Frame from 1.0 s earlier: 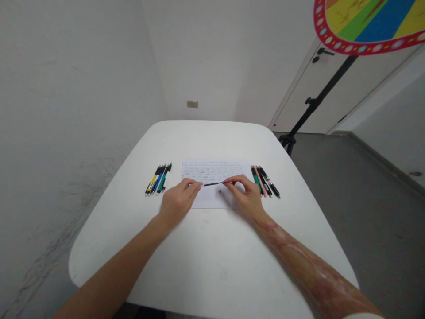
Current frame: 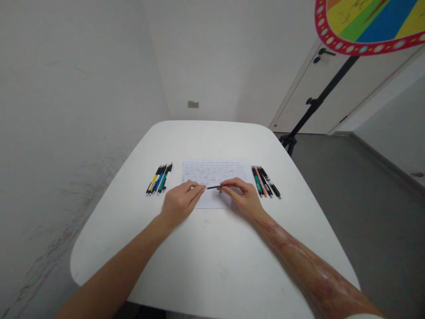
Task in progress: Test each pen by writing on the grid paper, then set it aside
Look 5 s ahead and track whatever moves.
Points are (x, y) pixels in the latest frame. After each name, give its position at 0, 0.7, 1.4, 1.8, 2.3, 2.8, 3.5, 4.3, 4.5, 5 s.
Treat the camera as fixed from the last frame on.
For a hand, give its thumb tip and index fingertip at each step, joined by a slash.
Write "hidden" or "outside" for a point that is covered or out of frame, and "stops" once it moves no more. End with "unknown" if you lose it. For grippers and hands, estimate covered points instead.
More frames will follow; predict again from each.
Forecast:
dark blue-black click pen: hidden (186, 195) (196, 183) (194, 182) (192, 180) (193, 180) (203, 189) stops
dark ink refill: (213, 187) (226, 180) (230, 178) (230, 178) (227, 179) (227, 178) (218, 189) hidden hidden hidden
left hand: (202, 191)/(205, 188) (190, 186)/(184, 191) (195, 185)/(194, 185) (194, 184)/(193, 183) (192, 181)/(191, 180) (192, 182)/(192, 181) (202, 191)/(203, 189) stops
right hand: (221, 188)/(221, 185) (231, 181)/(229, 180) (236, 178)/(235, 180) (235, 178)/(235, 181) (232, 180)/(232, 183) (233, 179)/(231, 180) (219, 193)/(218, 186) (220, 192)/(218, 186) (219, 193)/(219, 191) (224, 188)/(221, 187)

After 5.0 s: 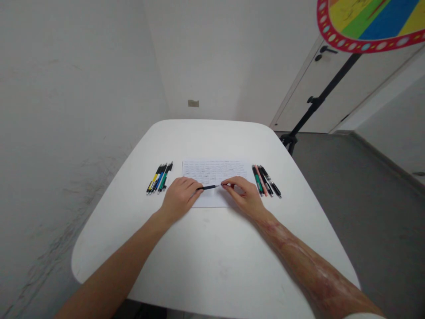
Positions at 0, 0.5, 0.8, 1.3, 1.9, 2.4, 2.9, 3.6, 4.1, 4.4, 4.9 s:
dark blue-black click pen: (203, 188) (205, 190) (205, 191) (208, 192) (208, 191) (210, 193) (211, 193) (214, 185) (222, 181) (244, 168) (245, 165)
left hand: (202, 190)/(203, 188) (204, 191)/(205, 190) (205, 193)/(205, 191) (207, 194)/(207, 192) (208, 194)/(207, 191) (208, 195)/(209, 192) (208, 195)/(209, 193) (204, 189)/(203, 187) (206, 194)/(205, 188) (213, 207)/(211, 203) (211, 205)/(210, 203)
right hand: (224, 186)/(222, 186) (222, 189)/(219, 188) (221, 190)/(219, 189) (222, 193)/(219, 187) (222, 189)/(223, 194) (222, 191)/(224, 196) (222, 192)/(227, 199) (224, 185)/(222, 186) (226, 188)/(216, 181) (244, 163)/(242, 177) (253, 153)/(247, 171)

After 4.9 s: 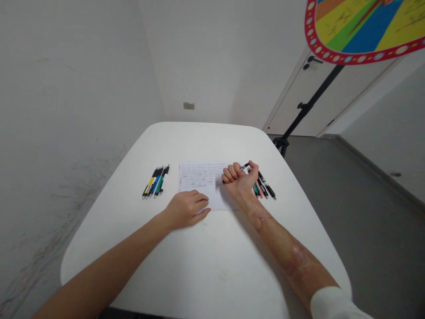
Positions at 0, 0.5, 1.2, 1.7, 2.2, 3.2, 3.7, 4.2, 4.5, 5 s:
dark blue-black click pen: (242, 168) (241, 169) (224, 181) (227, 184) (226, 185) (227, 184) stops
right hand: (250, 157)/(243, 175) (247, 159)/(242, 175) (220, 168)/(210, 179) (214, 182)/(219, 186) (214, 182)/(219, 187) (216, 183)/(221, 187) (217, 182)/(222, 187) (218, 182)/(222, 187) (218, 183)/(222, 187) (214, 176)/(216, 178)

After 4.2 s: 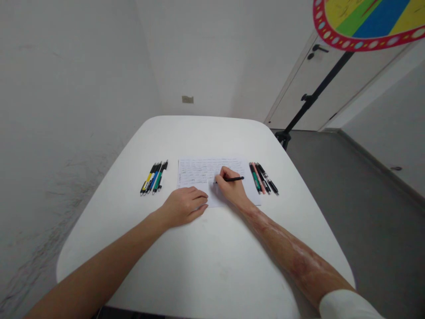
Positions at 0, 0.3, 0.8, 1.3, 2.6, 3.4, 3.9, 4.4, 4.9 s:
dark blue-black click pen: (230, 180) (230, 180) (230, 177) (233, 179) (271, 171) (273, 178) stops
black and white click pen: (163, 175) (163, 175) (163, 175) (163, 175) (163, 175) (163, 169) (164, 170) (207, 191) (207, 192)
left hand: (207, 205)/(207, 203) (207, 205)/(207, 203) (206, 205)/(207, 203) (207, 205)/(207, 203) (207, 205)/(207, 204) (169, 172)/(163, 175) (166, 173)/(161, 180) (204, 194)/(197, 195) (205, 195)/(203, 194)
right hand: (218, 177)/(223, 182) (218, 178)/(223, 182) (214, 171)/(216, 173) (229, 190)/(223, 170) (269, 169)/(267, 167) (222, 191)/(216, 188) (219, 194)/(214, 192) (225, 184)/(225, 192) (225, 187)/(225, 196)

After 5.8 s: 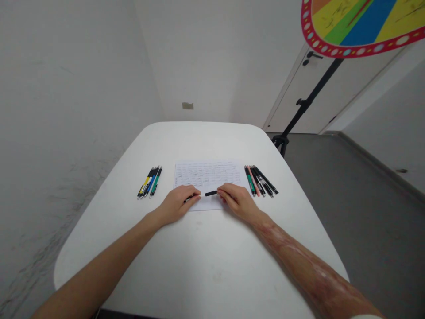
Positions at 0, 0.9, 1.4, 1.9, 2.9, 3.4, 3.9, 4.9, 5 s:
black and white click pen: (202, 195) (203, 192) (201, 195) (200, 196) (201, 195) (197, 190) (199, 193) (183, 203) (183, 203)
left hand: (199, 197)/(200, 198) (206, 195)/(201, 194) (206, 198)/(201, 195) (205, 198)/(201, 193) (202, 196)/(199, 196) (198, 192)/(195, 192) (200, 196)/(197, 194) (188, 190)/(179, 198) (189, 190)/(181, 198)
right hand: (219, 192)/(219, 199) (217, 193)/(214, 193) (216, 195)/(213, 194) (216, 195)/(213, 194) (218, 194)/(216, 192) (224, 193)/(220, 193) (221, 191)/(218, 190) (230, 181)/(230, 184) (228, 182)/(228, 185)

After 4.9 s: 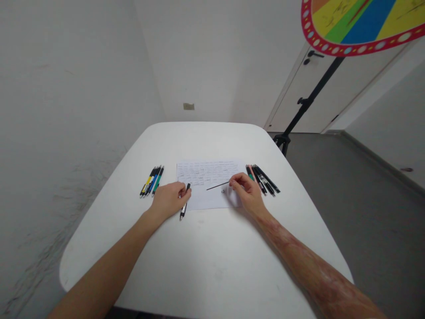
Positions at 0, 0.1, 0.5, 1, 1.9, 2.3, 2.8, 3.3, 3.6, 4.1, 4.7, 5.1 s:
black and white click pen: (185, 202) (185, 202) (185, 202) (185, 202) (185, 202) (185, 202) (185, 202) (185, 202) (184, 201) (181, 194) stops
thin black ink refill: (218, 185) (218, 186) (213, 189) (203, 187) (197, 196) (197, 196) (197, 196) (197, 196) (197, 196) (197, 196) (198, 195) (204, 186)
small metal pen spring: hidden hidden hidden (231, 180) (214, 194) (214, 194) (214, 194) (214, 194) (214, 194) hidden hidden hidden
left hand: (190, 190)/(181, 198) (191, 189)/(183, 197) (201, 196)/(199, 197) (196, 197)/(191, 204) (190, 193)/(183, 198) (183, 187)/(181, 191) (183, 186)/(181, 190) (187, 189)/(182, 191) (187, 194)/(182, 194) (182, 196)/(181, 195) stops
right hand: (231, 180)/(231, 183) (230, 181)/(230, 184) (228, 183)/(227, 186) (232, 181)/(232, 183) (225, 193)/(223, 194) (233, 188)/(227, 185) (232, 188)/(227, 186) (229, 189)/(225, 187) (223, 193)/(218, 189) (207, 187)/(197, 185) (204, 189)/(202, 190) (210, 185)/(208, 187)

